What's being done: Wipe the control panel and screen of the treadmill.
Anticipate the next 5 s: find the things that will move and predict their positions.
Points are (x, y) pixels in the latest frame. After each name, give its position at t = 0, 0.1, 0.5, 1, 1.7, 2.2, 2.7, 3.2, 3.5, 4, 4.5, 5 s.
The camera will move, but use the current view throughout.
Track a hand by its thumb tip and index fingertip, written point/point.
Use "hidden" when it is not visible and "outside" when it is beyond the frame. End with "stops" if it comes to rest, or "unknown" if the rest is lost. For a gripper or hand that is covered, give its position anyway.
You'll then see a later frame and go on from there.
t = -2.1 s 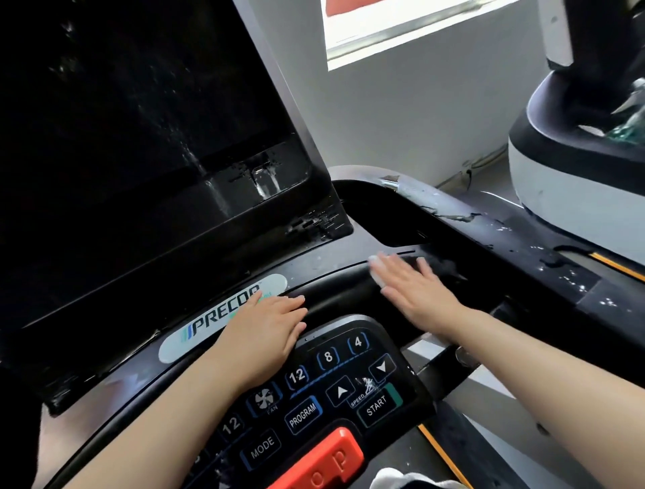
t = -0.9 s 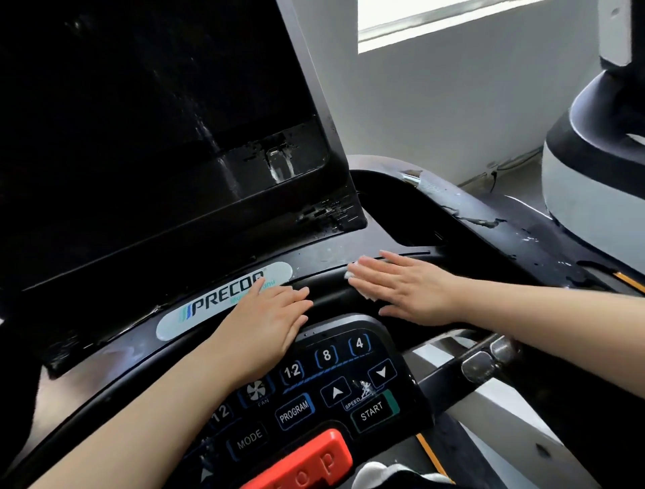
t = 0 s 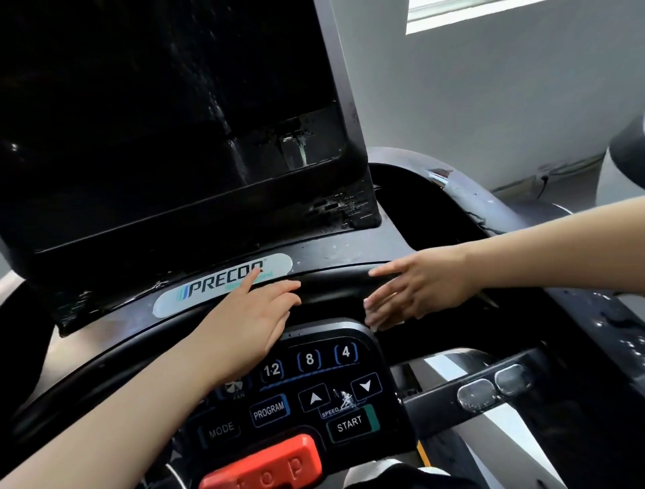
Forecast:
small white cleaning wipe: (371, 315) (362, 311) (327, 296) (359, 299) (400, 303) (429, 278) (450, 285) (479, 299) (485, 321) (477, 298) (481, 298) (472, 333)
left hand: (286, 309)/(293, 309) (286, 309)/(293, 309) (286, 308)/(293, 309) (285, 309)/(292, 310) (287, 309)/(295, 310) (325, 279)/(340, 276) (405, 280)/(413, 276) (448, 297)/(480, 287) (468, 325)/(506, 297) (459, 300)/(447, 299) (451, 325)/(490, 300) (409, 338)/(448, 336)
right hand: (403, 313)/(368, 316) (391, 321)/(358, 322) (368, 310)/(327, 296) (398, 335)/(367, 338) (438, 308)/(398, 295) (419, 299)/(428, 261) (424, 303)/(449, 272) (466, 309)/(477, 280) (484, 322)/(494, 290) (496, 333)/(492, 302) (533, 386)/(525, 365) (527, 393)/(528, 363)

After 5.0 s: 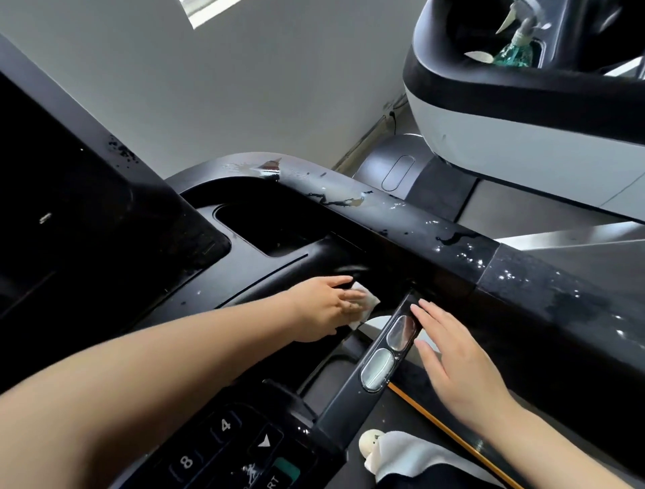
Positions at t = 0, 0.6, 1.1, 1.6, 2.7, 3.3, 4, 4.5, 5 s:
small white cleaning wipe: (364, 301) (368, 307) (318, 343) (388, 297) (303, 354) (376, 352) (415, 299) (374, 342) (395, 328)
left hand: (314, 339)/(347, 316) (330, 334)/(351, 320) (296, 362)/(325, 347) (365, 316)/(383, 310) (302, 355)/(297, 361) (360, 369)/(378, 353) (412, 365)/(412, 316) (378, 400)/(378, 360) (382, 420)/(389, 373)
right hand: (415, 339)/(410, 308) (416, 338)/(410, 304) (417, 345)/(411, 306) (416, 348)/(412, 308) (375, 400)/(375, 348) (427, 361)/(420, 316) (447, 355)/(430, 309) (433, 345)/(416, 305) (403, 349)/(389, 317)

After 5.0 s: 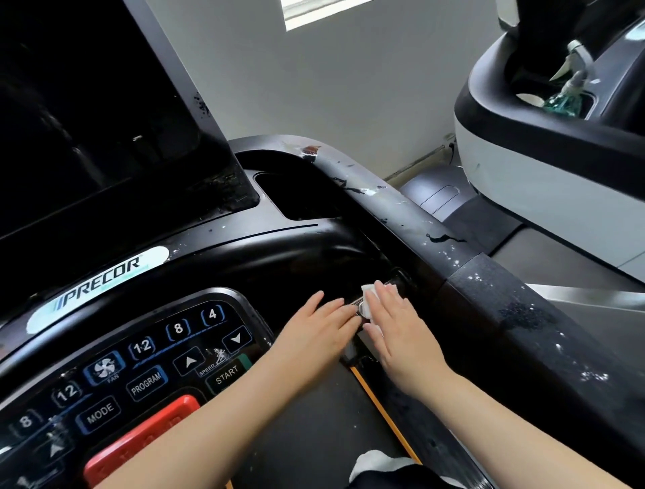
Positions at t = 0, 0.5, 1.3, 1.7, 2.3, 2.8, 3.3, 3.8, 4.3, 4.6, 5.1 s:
small white cleaning wipe: (369, 299) (363, 307) (350, 295) (382, 282) (292, 331) (303, 344) (352, 308) (292, 342) (362, 337) (336, 339) (400, 294)
left hand: (336, 371)/(353, 335) (277, 392)/(283, 358) (255, 416)/(276, 355) (257, 413)/(275, 356) (258, 406)/(266, 342) (250, 406)/(266, 348) (251, 411)/(265, 346) (251, 422)/(266, 349) stops
right hand: (368, 313)/(369, 294) (354, 308)/(361, 296) (360, 320)/(349, 296) (394, 305)/(376, 290) (314, 358)/(285, 332) (328, 371)/(308, 341) (368, 339)/(347, 306) (312, 368)/(289, 328) (375, 380)/(365, 334) (326, 361)/(336, 329) (368, 293)/(403, 286)

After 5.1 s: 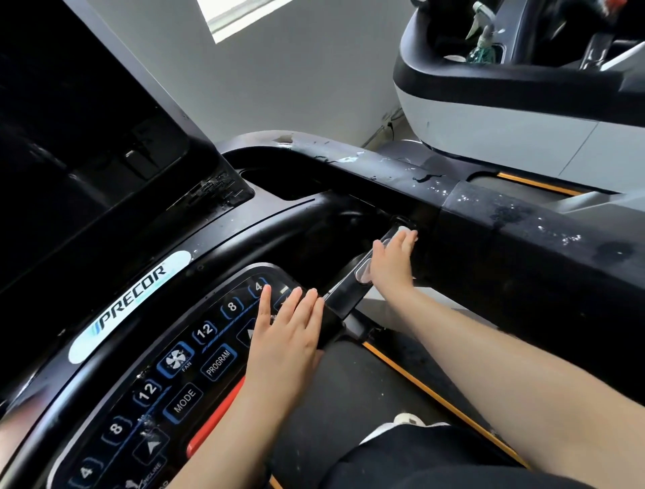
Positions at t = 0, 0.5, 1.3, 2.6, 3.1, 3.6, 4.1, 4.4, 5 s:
small white cleaning wipe: (405, 234) (393, 247) (395, 255) (356, 318) (379, 218) (355, 249) (324, 286) (293, 329) (309, 315)
left hand: (314, 372)/(308, 309) (315, 373)/(309, 310) (313, 373)/(309, 311) (309, 378)/(308, 312) (315, 372)/(302, 307) (315, 391)/(291, 326) (293, 425)/(262, 358) (287, 453)/(235, 352) (252, 409)/(183, 328)
right hand: (379, 240)/(405, 228) (374, 263)/(377, 259) (366, 262)/(396, 248) (357, 314)/(344, 311) (389, 228)/(375, 225) (353, 265)/(339, 275) (323, 277)/(308, 288) (312, 338)/(292, 315) (294, 353)/(315, 304)

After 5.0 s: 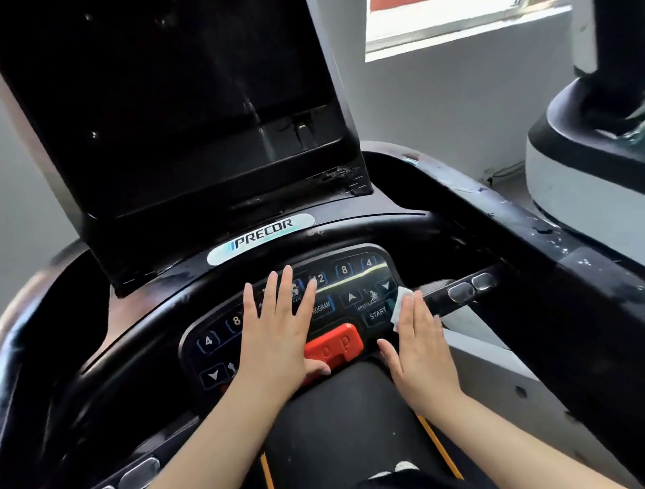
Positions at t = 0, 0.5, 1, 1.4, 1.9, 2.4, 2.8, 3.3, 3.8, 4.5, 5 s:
small white cleaning wipe: (400, 305) (390, 268) (323, 254) (278, 275) (217, 304) (177, 362) (190, 393) (201, 318) (200, 399) (200, 389) (242, 434)
left hand: (335, 357)/(312, 268) (336, 357)/(316, 266) (322, 347)/(293, 267) (258, 384)/(210, 328) (233, 381)/(184, 338) (198, 387)/(141, 351) (173, 405)/(153, 360) (199, 326)/(188, 308) (220, 400)/(180, 377) (221, 390)/(169, 382) (285, 397)/(237, 449)
right hand: (380, 330)/(405, 301) (367, 283)/(395, 255) (318, 254)/(324, 254) (282, 259)/(304, 277) (208, 319)/(229, 301) (158, 388)/(197, 358) (191, 394)/(204, 377) (249, 353)/(243, 310) (263, 349)/(240, 309) (259, 347)/(235, 307) (259, 340)/(233, 309)

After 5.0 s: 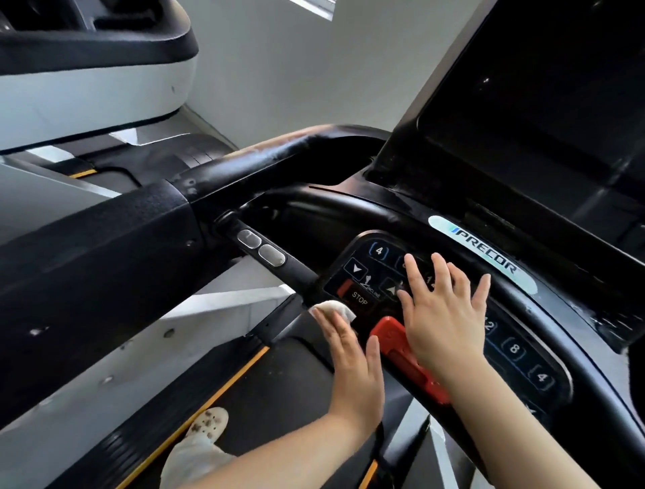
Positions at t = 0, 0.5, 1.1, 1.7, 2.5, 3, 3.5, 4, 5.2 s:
small white cleaning wipe: (335, 311) (346, 317) (327, 296) (339, 306) (404, 279) (405, 255) (448, 272) (431, 260) (474, 333)
left hand: (376, 335)/(322, 312) (383, 355)/(338, 310) (330, 334)/(324, 289) (318, 350)/(342, 302) (380, 310)/(401, 279) (347, 291)/(377, 254) (362, 295)/(382, 228) (370, 289)/(389, 220) (363, 305)/(386, 221)
right hand: (401, 291)/(412, 257) (412, 293)/(417, 265) (410, 290)/(415, 272) (414, 290)/(426, 259) (426, 327)/(436, 291) (373, 267)/(405, 248) (413, 271)/(454, 255) (400, 261)/(437, 245) (451, 338)/(472, 330)

